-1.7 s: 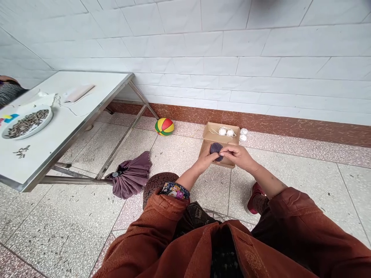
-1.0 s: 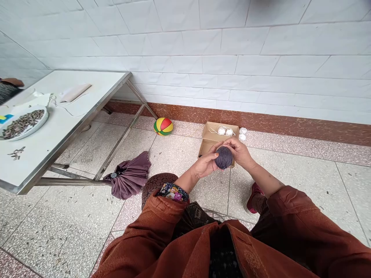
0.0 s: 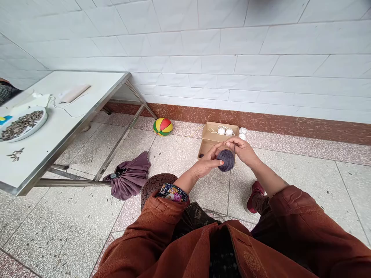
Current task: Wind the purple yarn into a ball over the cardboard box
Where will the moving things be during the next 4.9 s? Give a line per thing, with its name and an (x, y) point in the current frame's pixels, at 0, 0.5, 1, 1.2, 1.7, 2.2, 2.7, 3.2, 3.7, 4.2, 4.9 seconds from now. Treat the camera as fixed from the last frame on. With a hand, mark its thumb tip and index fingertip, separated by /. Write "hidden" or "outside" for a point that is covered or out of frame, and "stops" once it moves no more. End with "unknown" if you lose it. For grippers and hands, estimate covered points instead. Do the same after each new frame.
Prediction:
large purple yarn ball: (225, 160) (211, 149) (209, 148) (217, 155) (224, 159) (225, 157) (213, 149) (219, 146) (233, 152) (227, 168) (209, 168)
left hand: (224, 163)/(226, 144) (212, 146)/(212, 146) (211, 145)/(208, 145) (222, 156)/(220, 150) (223, 159)/(225, 152) (221, 159)/(223, 147) (218, 153)/(214, 143) (221, 150)/(220, 142) (231, 154)/(235, 140) (227, 169)/(228, 159) (209, 169)/(211, 161)
right hand: (225, 143)/(224, 146) (227, 156)/(225, 161) (220, 168)/(222, 173) (223, 156)/(222, 158) (228, 143)/(226, 141) (224, 145)/(225, 145) (221, 157)/(221, 160) (224, 155)/(224, 159) (234, 143)/(233, 148) (231, 155)/(231, 158) (208, 159)/(208, 162)

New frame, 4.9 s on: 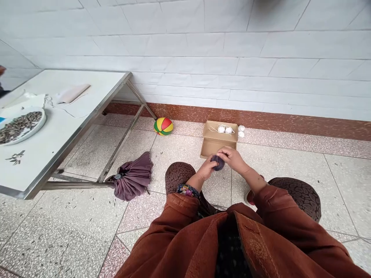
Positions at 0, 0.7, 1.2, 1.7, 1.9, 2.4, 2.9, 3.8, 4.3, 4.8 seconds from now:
large purple yarn ball: (217, 162) (217, 164) (214, 159) (205, 157) (207, 159) (229, 177) (219, 170) (237, 187) (231, 183) (246, 198)
left hand: (218, 163)/(219, 156) (214, 163)/(216, 154) (215, 159)/(213, 154) (201, 155)/(205, 153) (206, 160)/(208, 153) (229, 187)/(226, 161) (226, 178)/(218, 166) (239, 194)/(236, 175) (236, 192)/(231, 176) (246, 210)/(243, 180)
right hand: (217, 154)/(217, 157) (226, 163)/(224, 165) (228, 178)/(225, 180) (264, 202)/(259, 204) (256, 208)/(251, 209) (226, 153)/(227, 156) (227, 179)/(226, 181) (234, 167)/(236, 170) (243, 183)/(239, 184) (241, 170)/(240, 173)

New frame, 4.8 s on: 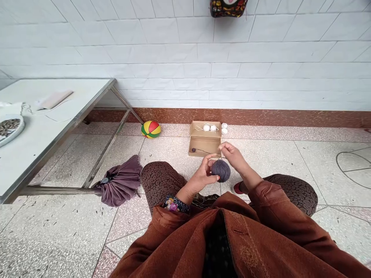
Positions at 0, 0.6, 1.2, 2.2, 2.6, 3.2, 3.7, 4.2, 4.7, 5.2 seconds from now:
large purple yarn ball: (220, 171) (214, 166) (209, 163) (209, 167) (209, 168) (202, 164) (210, 171) (209, 168) (206, 169) (209, 171)
left hand: (220, 178)/(218, 158) (218, 173)/(213, 158) (215, 170)/(210, 157) unknown
right hand: (217, 151)/(218, 156) (216, 157)/(216, 160) (216, 169)/(216, 173) (217, 161)/(216, 164) (217, 162)/(218, 165) (219, 169)/(216, 179) (217, 157)/(211, 157) (215, 167)/(212, 168) (213, 170)/(214, 172) (210, 174)/(209, 174)

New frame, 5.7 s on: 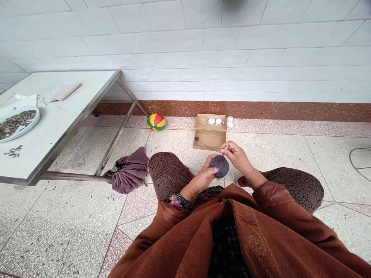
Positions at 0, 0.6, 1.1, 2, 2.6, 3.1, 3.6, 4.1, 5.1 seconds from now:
large purple yarn ball: (219, 166) (217, 164) (210, 160) (207, 160) (208, 160) (209, 159) (216, 168) (210, 160) (206, 149)
left hand: (218, 169)/(219, 157) (216, 169)/(217, 153) (214, 166)/(209, 153) (212, 162)/(205, 154) unknown
right hand: (220, 150)/(221, 149) (219, 157)/(218, 157) (215, 168)/(215, 170) (212, 173)/(212, 176) (215, 160)/(216, 163) (218, 161)/(218, 165) (216, 153)/(216, 156) (217, 167)/(216, 170) (212, 153)/(212, 154)

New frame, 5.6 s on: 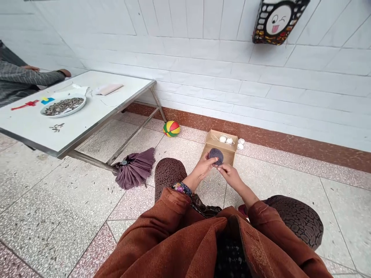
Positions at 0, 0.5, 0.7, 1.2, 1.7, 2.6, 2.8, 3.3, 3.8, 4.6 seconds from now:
large purple yarn ball: (215, 158) (218, 161) (210, 150) (215, 150) (215, 149) (214, 148) (219, 154) (218, 152) stops
left hand: (219, 160)/(216, 154) (218, 167)/(218, 151) (213, 153)/(211, 145) (215, 152)/(215, 142) unknown
right hand: (218, 168)/(219, 171) (219, 150)/(219, 154) (213, 159)/(213, 162) (217, 142)/(216, 145) (218, 149)/(217, 152) (219, 151)/(218, 154) (223, 141)/(223, 145) (217, 151)/(217, 156) (219, 155)/(217, 155) unknown

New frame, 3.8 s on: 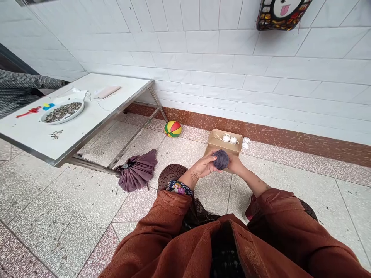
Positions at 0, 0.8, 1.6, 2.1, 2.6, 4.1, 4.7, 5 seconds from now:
large purple yarn ball: (220, 160) (218, 157) (223, 164) (214, 157) (222, 162) (211, 154) (223, 164) (220, 161)
left hand: (217, 158)/(222, 152) (218, 159)/(217, 152) (223, 163)/(223, 154) (219, 160)/(216, 152) (220, 161)/(223, 152) (217, 157)/(212, 147) (223, 164)/(226, 156) (221, 162)/(221, 152)

